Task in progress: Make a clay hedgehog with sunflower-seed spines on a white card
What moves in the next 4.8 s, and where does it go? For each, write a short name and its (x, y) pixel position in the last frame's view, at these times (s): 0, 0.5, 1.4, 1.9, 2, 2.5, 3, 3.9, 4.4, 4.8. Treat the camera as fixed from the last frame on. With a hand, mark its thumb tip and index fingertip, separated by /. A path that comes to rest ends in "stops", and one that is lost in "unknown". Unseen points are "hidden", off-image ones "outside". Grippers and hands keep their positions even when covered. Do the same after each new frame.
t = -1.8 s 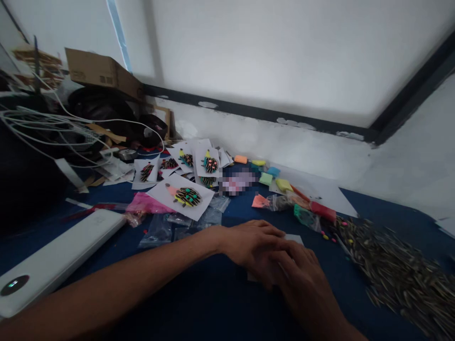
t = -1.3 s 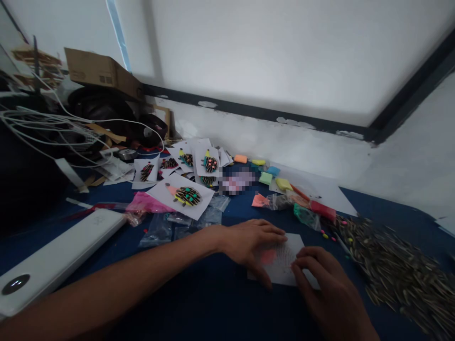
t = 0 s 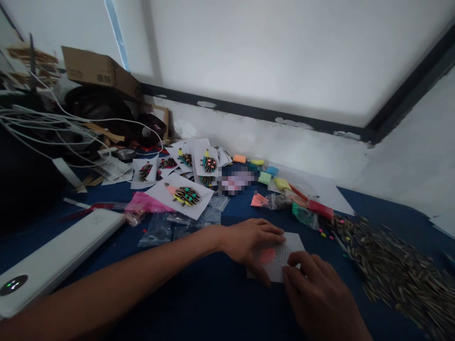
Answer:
right hand: (292, 269)/(286, 278) (305, 282)/(288, 273) (296, 288)/(279, 272) (298, 292)/(281, 276) (298, 290)/(281, 272) (298, 281)/(283, 264) (283, 274)/(271, 275) (284, 274)/(264, 267) (284, 273)/(264, 269) (290, 276)/(267, 265)

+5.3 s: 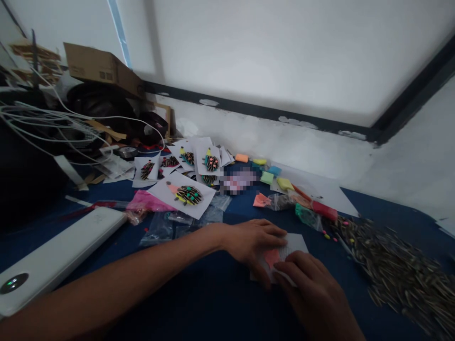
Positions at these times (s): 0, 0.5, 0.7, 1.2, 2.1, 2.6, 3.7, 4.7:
left hand: (265, 289)/(291, 247) (266, 291)/(289, 248) (266, 290)/(291, 248) (268, 293)/(291, 248) (272, 285)/(291, 249) stops
right hand: (283, 268)/(276, 273) (276, 263)/(272, 271) (277, 263)/(272, 271) (282, 259)/(283, 273) (298, 263)/(300, 278) (311, 284)/(297, 287) (295, 264)/(298, 274) (297, 265)/(299, 272)

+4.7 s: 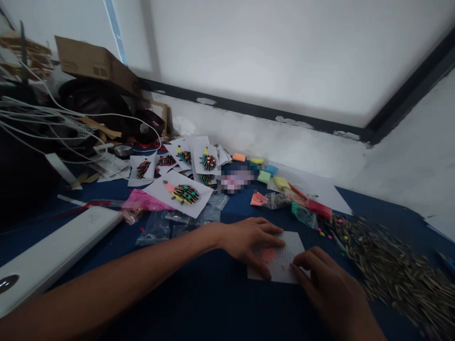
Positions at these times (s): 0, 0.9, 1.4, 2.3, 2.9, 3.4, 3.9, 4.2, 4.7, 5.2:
right hand: (293, 262)/(295, 269) (300, 264)/(293, 260) (278, 262)/(272, 269) (277, 255)/(268, 259) (288, 254)/(289, 264) (297, 253)/(296, 253) (301, 255)/(304, 253) (296, 253)/(298, 254) (297, 249)/(297, 260) (295, 262)/(297, 266)

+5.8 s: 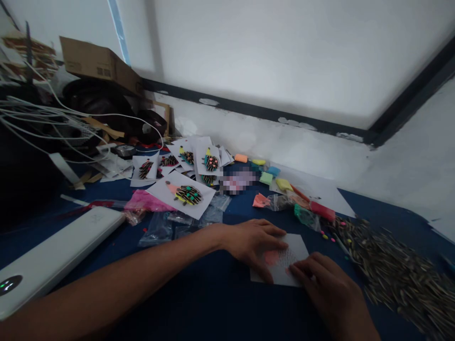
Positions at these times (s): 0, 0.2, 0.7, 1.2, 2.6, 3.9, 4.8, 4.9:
right hand: (293, 266)/(295, 275) (295, 270)/(293, 273) (303, 284)/(287, 270) (308, 294)/(286, 273) (298, 281)/(270, 271) (291, 277)/(268, 262) (283, 271)/(261, 258) (281, 270)/(260, 258)

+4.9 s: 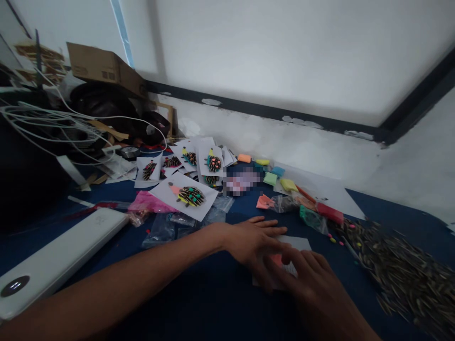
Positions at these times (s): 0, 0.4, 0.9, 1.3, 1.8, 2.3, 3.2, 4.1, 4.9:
left hand: (269, 293)/(292, 251) (267, 292)/(291, 253) (267, 290)/(293, 249) (268, 290)/(292, 252) (269, 290)/(293, 248) (268, 287)/(291, 247) (267, 289)/(296, 249) (270, 290)/(292, 241) (271, 289)/(293, 244)
right hand: (286, 275)/(264, 262) (290, 272)/(265, 260) (286, 275)/(261, 263) (289, 272)/(266, 259) (292, 280)/(265, 267) (284, 284)/(261, 269) (287, 275)/(269, 264) (304, 273)/(275, 257) (310, 273)/(278, 256)

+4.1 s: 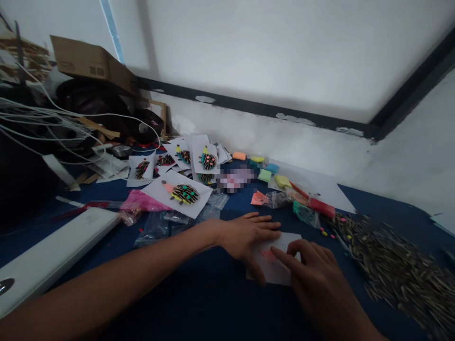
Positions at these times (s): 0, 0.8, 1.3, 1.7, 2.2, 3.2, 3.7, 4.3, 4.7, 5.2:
right hand: (296, 266)/(268, 251) (302, 266)/(271, 250) (296, 259)/(272, 247) (300, 263)/(272, 252) (299, 265)/(271, 250) (284, 265)/(264, 258) (285, 270)/(262, 261) (286, 270)/(263, 264) (288, 269)/(264, 257) (293, 273)/(263, 259)

